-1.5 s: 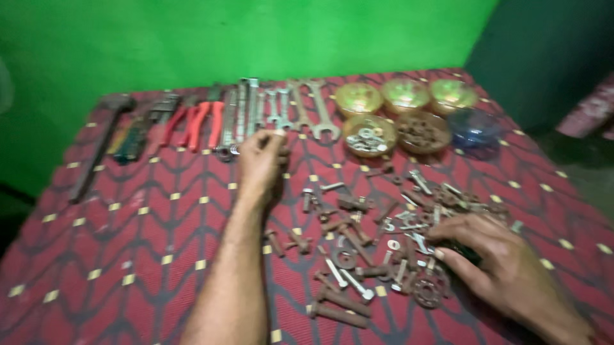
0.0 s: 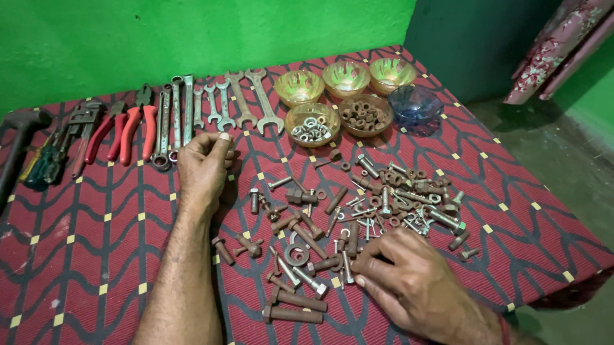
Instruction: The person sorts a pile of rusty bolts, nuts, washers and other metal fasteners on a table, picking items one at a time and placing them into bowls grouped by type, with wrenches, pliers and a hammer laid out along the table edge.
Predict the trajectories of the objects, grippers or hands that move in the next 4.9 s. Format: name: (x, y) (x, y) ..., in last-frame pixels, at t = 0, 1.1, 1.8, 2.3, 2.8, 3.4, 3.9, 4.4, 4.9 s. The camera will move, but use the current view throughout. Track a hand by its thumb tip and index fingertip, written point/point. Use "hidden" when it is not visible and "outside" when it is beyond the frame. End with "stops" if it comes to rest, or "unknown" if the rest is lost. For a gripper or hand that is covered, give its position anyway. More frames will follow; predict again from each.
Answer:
small rusty nut: hidden (351, 259) (362, 233) (366, 123) (356, 117) hidden hidden hidden hidden
small rusty nut: hidden (358, 278) (358, 278) (358, 278) (358, 278) (358, 278) (358, 278) (360, 263) (377, 184)
right hand: (363, 282)/(360, 271) (366, 273)/(356, 255) (373, 239)/(365, 221) (373, 131)/(371, 118) (364, 124)/(361, 110) (352, 243)/(349, 230) (361, 290)/(353, 269) (367, 273)/(360, 257) (384, 189)/(378, 178)

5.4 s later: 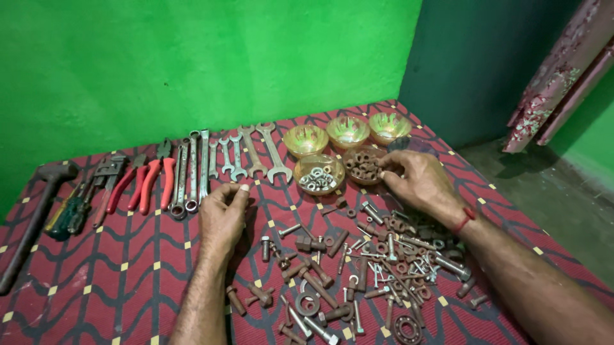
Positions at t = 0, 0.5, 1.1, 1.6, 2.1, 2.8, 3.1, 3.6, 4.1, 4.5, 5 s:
small rusty nut: hidden hidden hidden hidden hidden hidden hidden (381, 248) (379, 232) (382, 193) (382, 160)
right hand: (387, 175)/(384, 162) (383, 166)/(381, 155) (402, 210)/(398, 195) (387, 319)/(393, 259) (337, 344)/(350, 271) (391, 273)/(383, 258) (393, 266)/(387, 250) (390, 263)/(383, 245) (387, 241)/(381, 224) (384, 200)/(381, 187) (385, 163)/(386, 154)

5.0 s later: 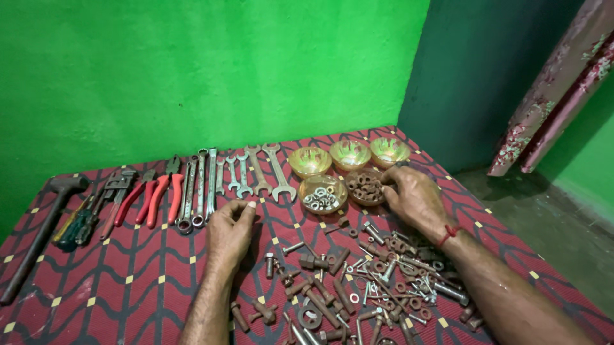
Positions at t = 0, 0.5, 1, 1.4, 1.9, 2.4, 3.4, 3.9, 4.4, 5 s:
small rusty nut: hidden hidden hidden hidden (379, 267) (382, 254) (371, 179) hidden hidden hidden
right hand: (386, 187)/(387, 179) (386, 198)/(384, 191) (387, 278)/(380, 267) (389, 277)/(380, 266) (388, 277)/(382, 263) (388, 258)/(383, 248) (380, 176)/(371, 172) (384, 188)/(376, 178) (364, 239)/(362, 232) (356, 243)/(352, 235)

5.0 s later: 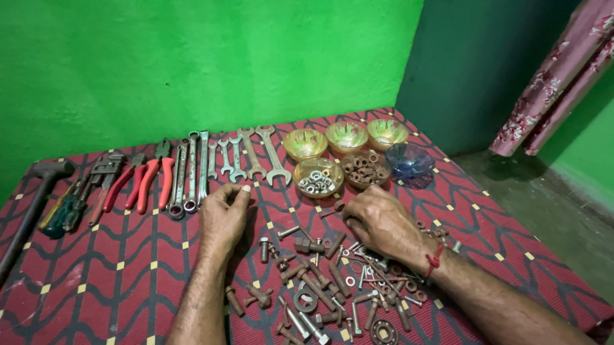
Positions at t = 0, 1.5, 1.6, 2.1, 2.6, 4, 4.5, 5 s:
rusty hex nut: (346, 218) (345, 155) (345, 154) hidden hidden hidden hidden hidden
small rusty nut: hidden hidden hidden hidden hidden (424, 293) (423, 292) (423, 279)
right hand: (352, 224)/(348, 216) (347, 159)/(347, 153) (347, 159)/(347, 153) (350, 160)/(346, 157) (381, 210)/(377, 201) (430, 304)/(429, 289) (429, 304)/(428, 290) (428, 289)/(429, 275)

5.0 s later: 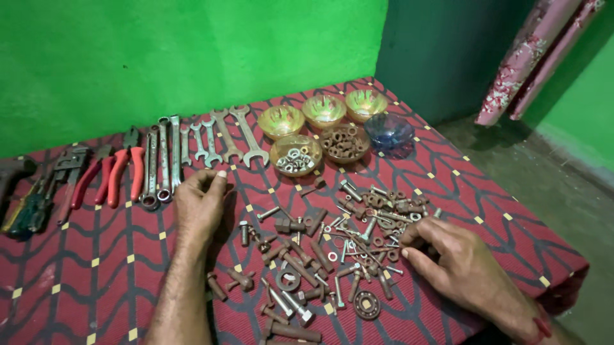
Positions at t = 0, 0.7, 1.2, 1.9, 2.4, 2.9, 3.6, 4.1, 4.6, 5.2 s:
small rusty nut: (403, 247) (371, 168) (355, 143) (357, 138) hidden hidden hidden hidden hidden hidden
small rusty nut: (392, 256) (392, 256) (392, 256) (392, 256) (392, 256) (396, 257) (394, 251) (382, 183) (360, 128) hidden
right hand: (408, 257)/(408, 243) (374, 176)/(369, 159) (359, 149)/(356, 134) (360, 144)/(358, 130) (371, 166)/(365, 154) (406, 266)/(402, 255) (398, 260)/(396, 250) (385, 188)/(387, 175) (364, 133)/(366, 124) (381, 177)/(381, 169)

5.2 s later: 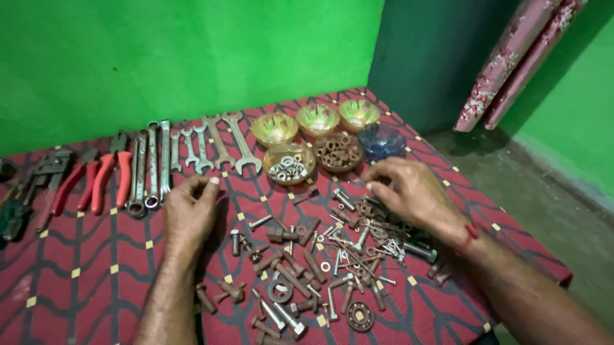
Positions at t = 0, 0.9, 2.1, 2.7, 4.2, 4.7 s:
small rusty nut: hidden (371, 249) (365, 213) (343, 147) hidden hidden
right hand: (372, 186)/(372, 178) (374, 255)/(373, 244) (372, 218)/(362, 204) (350, 151)/(341, 140) (397, 268)/(390, 248) (397, 266)/(393, 246)

